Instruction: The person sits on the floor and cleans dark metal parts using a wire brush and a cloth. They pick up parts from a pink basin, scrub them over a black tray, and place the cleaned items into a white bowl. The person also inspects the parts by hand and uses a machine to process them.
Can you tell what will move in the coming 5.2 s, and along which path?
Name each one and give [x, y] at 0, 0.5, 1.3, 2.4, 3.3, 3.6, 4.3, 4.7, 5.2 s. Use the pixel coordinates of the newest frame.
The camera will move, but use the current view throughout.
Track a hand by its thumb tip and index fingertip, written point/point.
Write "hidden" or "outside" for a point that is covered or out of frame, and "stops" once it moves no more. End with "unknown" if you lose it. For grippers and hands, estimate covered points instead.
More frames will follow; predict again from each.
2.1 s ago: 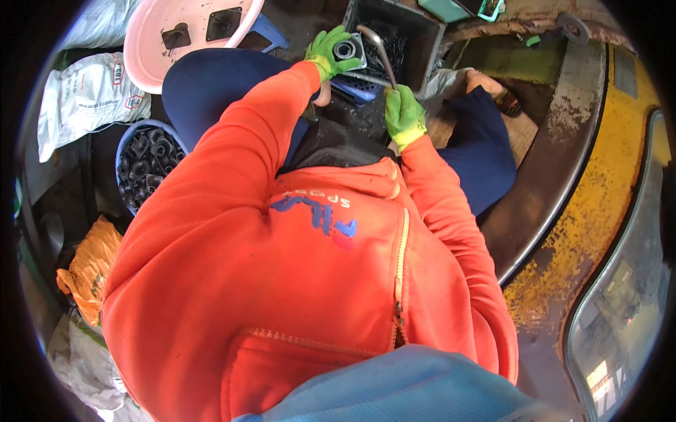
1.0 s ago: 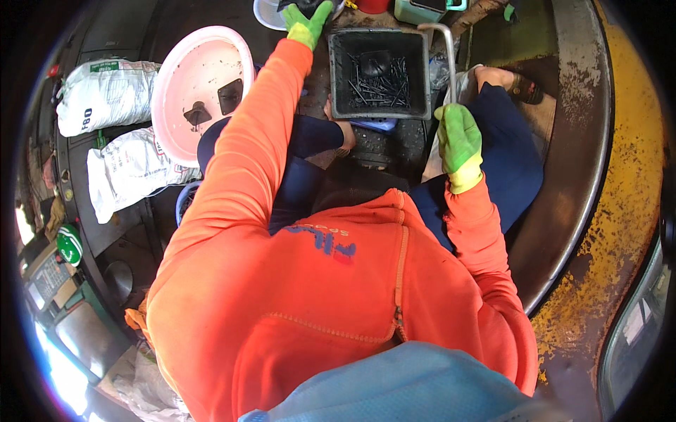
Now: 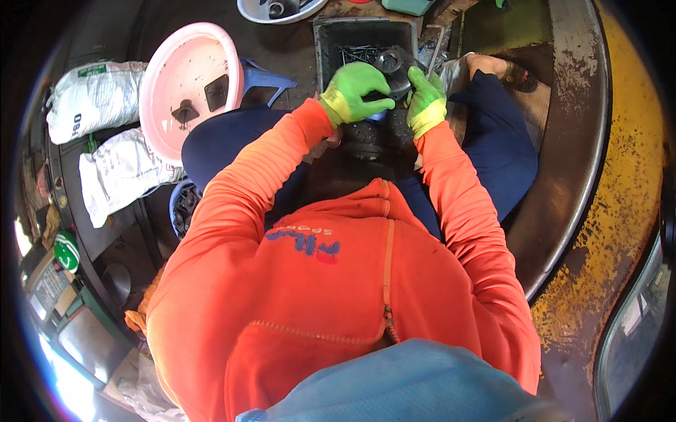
bent metal rod: [434, 55] [364, 64] [352, 94] [363, 70] [363, 77] [359, 76] [355, 92] [351, 76] [353, 92]
black square-flanged part: [391, 68] [333, 84] [340, 82] stops
left hand: [383, 100]/[378, 86] [346, 89]/[334, 64] [349, 90]/[340, 66] stops
right hand: [412, 70]/[414, 66] [377, 104]/[374, 105] [369, 110]/[377, 113] [370, 109]/[375, 111] [372, 114]/[378, 115] stops

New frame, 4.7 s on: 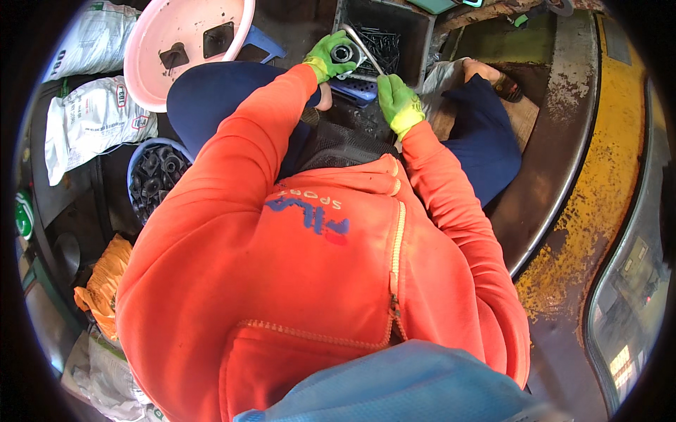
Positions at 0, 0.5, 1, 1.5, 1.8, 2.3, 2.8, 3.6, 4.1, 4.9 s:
bent metal rod: [365, 50] [362, 65] [368, 64] [374, 47] [432, 32] [395, 49] [534, 28] [532, 18] [535, 13] [521, 8]
black square-flanged part: hidden hidden hidden outside outside outside outside [302, 1] [355, 41] [372, 40]
black square-flanged part: [343, 55] [344, 56] [343, 56] [344, 56] outside outside outside [333, 4] [371, 66] [372, 61]
pale blue plastic basket: hidden hidden hidden outside outside outside outside outside [382, 40] [384, 35]
left hand: [352, 68]/[347, 40] [351, 68]/[349, 41] [349, 70]/[346, 38] [352, 67]/[348, 41] outside outside outside [300, 38]/[304, 33] [329, 75]/[331, 72] [332, 63]/[337, 65]
right hand: [380, 83]/[384, 87] [378, 85]/[384, 91] [380, 85]/[385, 89] [391, 76]/[389, 83] [422, 64]/[407, 73] [398, 68]/[394, 76] [484, 49]/[479, 46] [513, 28]/[517, 26] [514, 15]/[529, 14] [519, 13]/[524, 10]

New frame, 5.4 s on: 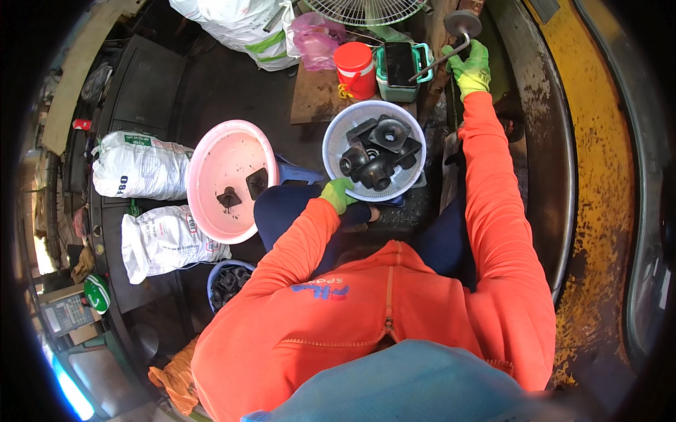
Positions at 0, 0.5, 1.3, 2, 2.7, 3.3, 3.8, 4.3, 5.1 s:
black square-flanged part: [376, 174] [376, 174] [377, 150] [422, 188] [427, 200] [429, 221] [429, 196] [423, 217] [428, 213]
small green-handled knife: [448, 52] [489, 89] [405, 202] hidden hidden hidden hidden hidden hidden
left hand: [350, 183]/[355, 183] [349, 184]/[349, 179] [383, 170]/[372, 135] [439, 220]/[420, 183] [453, 239]/[425, 202] [431, 270]/[439, 235] [431, 241]/[434, 191] [429, 254]/[434, 224] [430, 250]/[443, 216]
right hand: [450, 51]/[467, 42] [486, 90]/[483, 85] [402, 159]/[395, 153] [411, 207]/[417, 176] [408, 215]/[408, 186] [403, 259]/[395, 221] [405, 223]/[412, 183] [394, 249]/[394, 205] [427, 237]/[410, 194]

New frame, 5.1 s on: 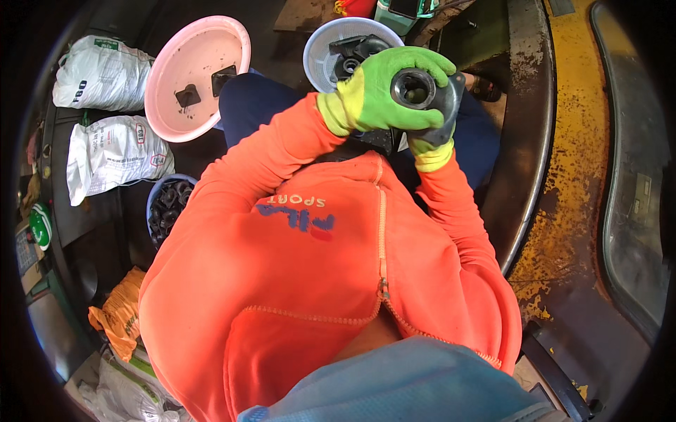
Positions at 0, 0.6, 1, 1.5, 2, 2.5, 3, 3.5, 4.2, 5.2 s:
black square-flanged part: [420, 95] [413, 104] [403, 134] [414, 100] [407, 122] [425, 85] [412, 104] [392, 150] [408, 114] [425, 42]
left hand: [425, 120]/[446, 85] [423, 127]/[438, 98] [400, 160]/[429, 143] [431, 127]/[442, 90] [405, 155]/[433, 131] [417, 121]/[448, 65] [424, 132]/[442, 93] [370, 180]/[419, 169] [420, 147]/[443, 113] [396, 29]/outside
right hand: [423, 107]/[412, 66] [382, 125]/[381, 92] [377, 154]/[375, 112] [389, 102]/[396, 70] [372, 152]/[371, 114] [386, 99]/[398, 64] [373, 138]/[387, 84] [361, 165]/[361, 129] [376, 151]/[379, 98] [453, 52]/[442, 42]

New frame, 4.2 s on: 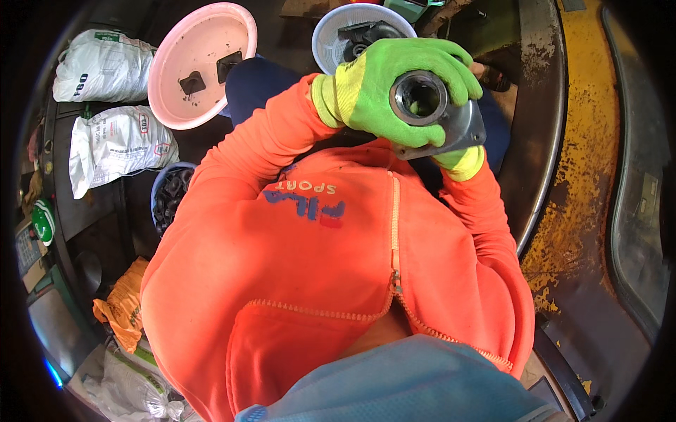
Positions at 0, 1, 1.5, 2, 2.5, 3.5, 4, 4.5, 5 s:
black square-flanged part: [427, 105] [440, 37] [378, 34] [383, 27] [389, 1] [381, 38] [372, 20] [370, 4] [372, 4]
small green-handled knife: hidden [481, 50] [437, 36] [432, 41] [426, 35] [422, 22] [425, 24] [416, 29] [413, 31]
left hand: [440, 139]/[464, 106] [415, 18]/outside outside/[407, 5] [377, 4]/outside outside [373, 0]/[409, 4] [361, 3]/outside outside [398, 34]/outside
right hand: [392, 141]/[396, 88] [469, 44]/[458, 33] [444, 48]/[438, 33] [434, 55]/[432, 35] [428, 44]/[404, 40] [429, 30]/outside [428, 34]/[421, 16] [412, 47]/[411, 29] [412, 41]/[390, 45]

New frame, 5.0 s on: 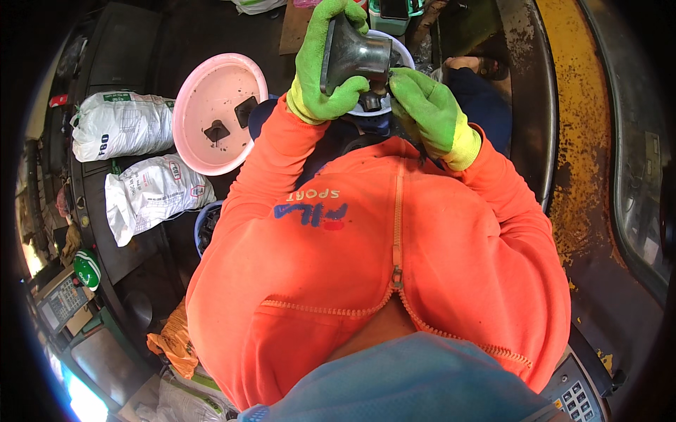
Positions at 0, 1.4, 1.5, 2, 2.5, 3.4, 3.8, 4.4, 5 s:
black square-flanged part: hidden [359, 81] [359, 81] [359, 81] [359, 81] [365, 77] [360, 54] [392, 58] [418, 75]
black square-flanged part: [354, 57] [284, 224] [285, 227] [236, 250] [228, 240] hidden hidden hidden hidden
small green-handled knife: [393, 73] hidden hidden hidden hidden [431, 89] [418, 75] hidden hidden
left hand: [379, 91]/outside [287, 222]/[288, 224] [288, 226]/[289, 229] [239, 244]/[238, 248] [286, 215]/[288, 212] [374, 79]/[360, 72] [376, 65]/[361, 51] [413, 70]/[395, 37] [439, 86]/[428, 48]
right hand: [394, 84]/[378, 90] [435, 72]/[428, 82] [433, 74]/[427, 79] [420, 85]/[412, 87] [411, 94]/[400, 94] [434, 90]/[426, 92] [408, 75]/[408, 71] [408, 83]/[401, 64] [390, 90]/[392, 55]

